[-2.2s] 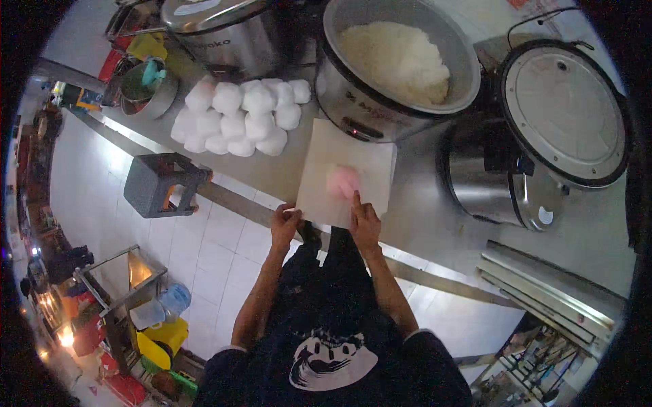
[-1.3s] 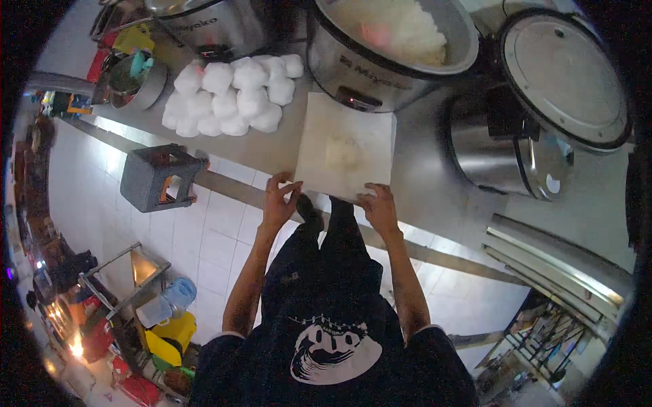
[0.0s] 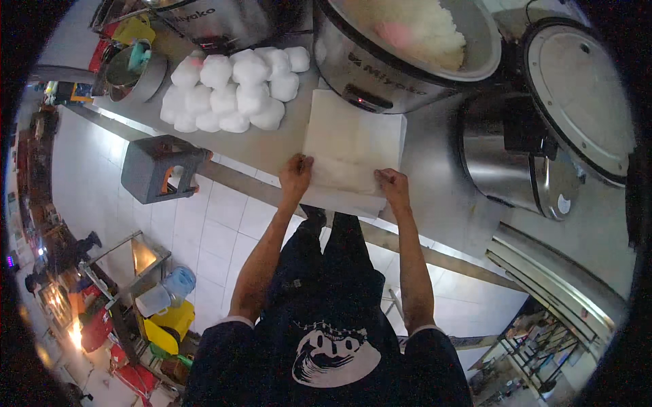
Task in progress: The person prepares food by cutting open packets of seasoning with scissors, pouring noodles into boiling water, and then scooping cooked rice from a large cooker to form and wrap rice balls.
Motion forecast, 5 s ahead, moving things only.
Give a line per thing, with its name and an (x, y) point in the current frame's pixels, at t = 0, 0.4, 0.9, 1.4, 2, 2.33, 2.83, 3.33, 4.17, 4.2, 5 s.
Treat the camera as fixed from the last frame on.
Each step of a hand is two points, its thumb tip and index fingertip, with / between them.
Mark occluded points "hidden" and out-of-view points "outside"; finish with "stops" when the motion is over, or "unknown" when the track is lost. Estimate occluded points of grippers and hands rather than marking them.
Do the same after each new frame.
rice portion in white paper wrapper: (343, 173) (350, 180) (352, 169) (346, 186) (348, 185) (350, 177) (346, 181) (352, 173) (342, 185) (340, 184) (348, 142)
left hand: (312, 163)/(308, 165) (355, 210)/(357, 181) (352, 217)/(354, 184) (346, 221)/(349, 194) (336, 185)/(338, 175) (322, 171)/(327, 152) (317, 189)/(328, 176) (329, 176)/(333, 170) (325, 188)/(322, 171) (324, 187)/(321, 171) (334, 150)/(338, 140)
right hand: (376, 174)/(377, 177) (374, 179)/(377, 180) (358, 144)/(360, 135) (354, 195)/(350, 185) (353, 202)/(355, 187) (374, 182)/(378, 168) (367, 197)/(365, 182) (374, 181)/(370, 172) (354, 175)/(350, 166) (355, 176)/(351, 165) (327, 149)/(352, 121)

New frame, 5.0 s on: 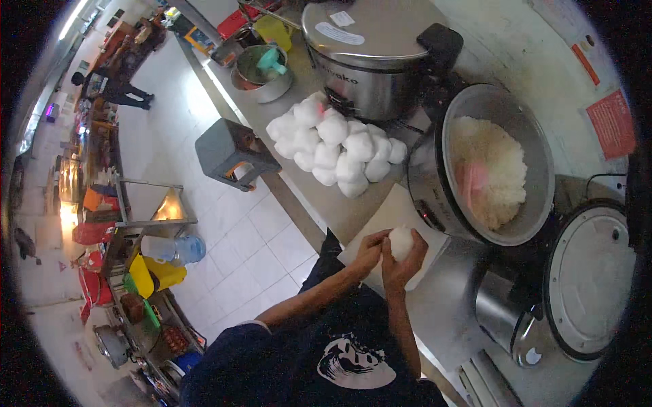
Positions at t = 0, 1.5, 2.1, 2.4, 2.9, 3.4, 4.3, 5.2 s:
pink rice scoop: (473, 178) (473, 178) (473, 178) (473, 178) (473, 178) (473, 178) (474, 177) (492, 149)
rice portion in white paper wrapper: (400, 243) (330, 199) stops
stack of white wrapping papers: (397, 224) (411, 254) (385, 252) (406, 276) (414, 273) (422, 269) (427, 270) (427, 270)
left hand: (387, 240)/(394, 233) (382, 263)/(396, 240) (365, 247)/(369, 225) (389, 257)/(389, 241) (402, 285)/(423, 274) (421, 277)/(436, 262) (426, 188)/(425, 164) (450, 196)/(437, 137)
right hand: (384, 240)/(411, 230) (399, 275)/(422, 263) (405, 272)/(415, 274) (417, 299)/(421, 302) (431, 298)/(436, 304) (426, 303)/(432, 304) (475, 201)/(483, 194) (491, 151)/(494, 167)

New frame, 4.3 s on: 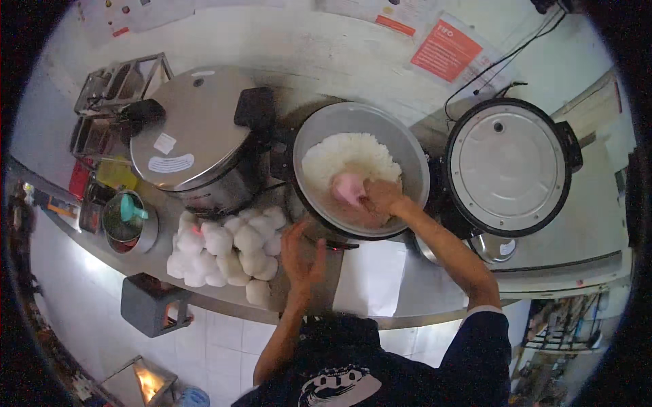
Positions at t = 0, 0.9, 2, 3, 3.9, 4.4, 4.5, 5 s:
pink rice scoop: (350, 189) (350, 155) (337, 194) (329, 201) (341, 190) (317, 178) (321, 184) (381, 203)
left hand: (322, 242)/(308, 227) (344, 231)/(302, 198) (342, 231)/(299, 196) (343, 229)/(299, 193) (343, 231)/(298, 197) (340, 228)/(299, 197) (341, 229)/(299, 197) (324, 243)/(293, 212)
right hand: (365, 207)/(367, 195) (350, 161)/(361, 168) (358, 201)/(366, 199) (352, 207)/(360, 213) (364, 202)/(372, 212) (333, 190)/(341, 192) (328, 192)/(338, 194) (402, 221)/(393, 238)

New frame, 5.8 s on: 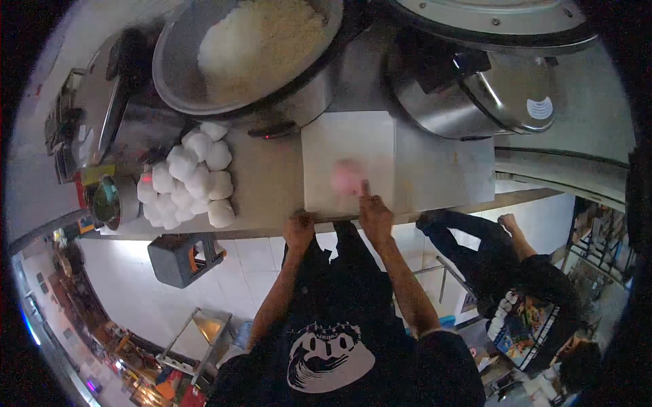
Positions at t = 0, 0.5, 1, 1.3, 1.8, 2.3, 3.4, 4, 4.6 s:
pink rice scoop: (349, 179) (354, 172) (354, 167) (350, 168) (364, 163) (244, 39) (219, 73) stops
rice portion in white paper wrapper: (348, 171) (348, 168) (346, 167) (348, 167) (353, 165) (349, 170) (347, 192) (351, 181) (347, 196)
left hand: (313, 217)/(308, 217) (315, 215)/(309, 214) (337, 209)/(337, 217) (316, 203)/(320, 210) (321, 209)/(323, 214) (327, 211)/(323, 191) (309, 193)/(305, 190) (361, 223)/(360, 198) (322, 201)/(315, 186)
right hand: (365, 202)/(369, 181) (369, 196)/(362, 178) (363, 193)/(362, 174) (366, 194)/(361, 173) (380, 185)/(374, 169) (301, 74)/(295, 36) (379, 186)/(381, 187) (350, 154)/(350, 142) (363, 213)/(353, 200)

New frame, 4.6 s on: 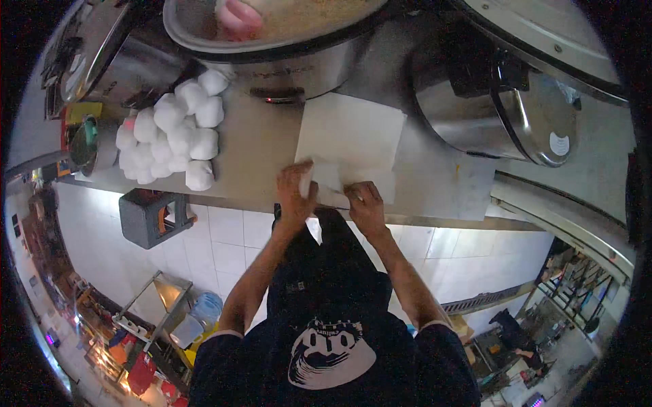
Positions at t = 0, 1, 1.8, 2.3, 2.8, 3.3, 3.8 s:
rice portion in white paper wrapper: (340, 183) (344, 178) (345, 171) (337, 207) (284, 194) (246, 170) (250, 116)
left hand: (312, 183)/(308, 165) (318, 179)/(326, 168) (320, 171)/(325, 163) (324, 208)/(325, 195) (274, 202)/(268, 191) (237, 165)/(267, 154) (241, 187)/(244, 189)
right hand: (352, 205)/(346, 189) (367, 187)/(363, 176) (366, 172)/(361, 163) (353, 202)/(351, 181) (273, 191)/(286, 166) (229, 175)/(241, 145) (244, 120)/(268, 106)

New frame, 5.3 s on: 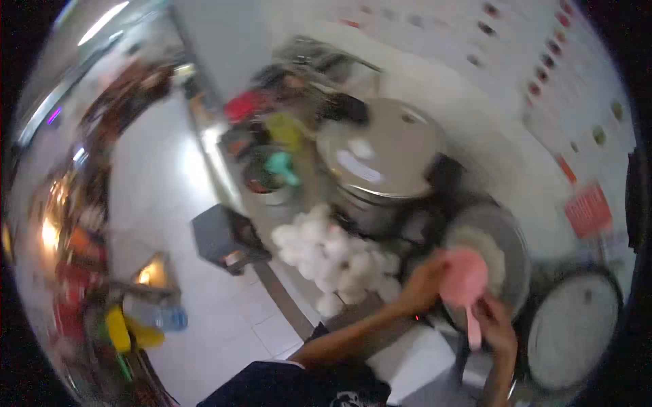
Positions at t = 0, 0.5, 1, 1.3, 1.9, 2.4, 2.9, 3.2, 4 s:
pink rice scoop: (464, 282) (495, 243) (446, 269) (438, 282) (456, 268) (461, 272) (436, 277) (439, 281) (426, 377)
left hand: (449, 269)/(452, 255) (432, 307)/(429, 259) (432, 307)/(427, 259) (433, 305)/(427, 258) (434, 304)/(425, 258) (437, 304)/(429, 256) (436, 304)/(428, 255) (437, 302)/(430, 254) (377, 333)/(379, 329)
right hand: (477, 307)/(475, 301) (496, 264)/(503, 259) (458, 284)/(463, 275) (448, 299)/(451, 298) (464, 284)/(468, 286) (470, 285)/(475, 275) (446, 297)/(449, 301) (452, 294)/(453, 304) (421, 388)/(408, 386)

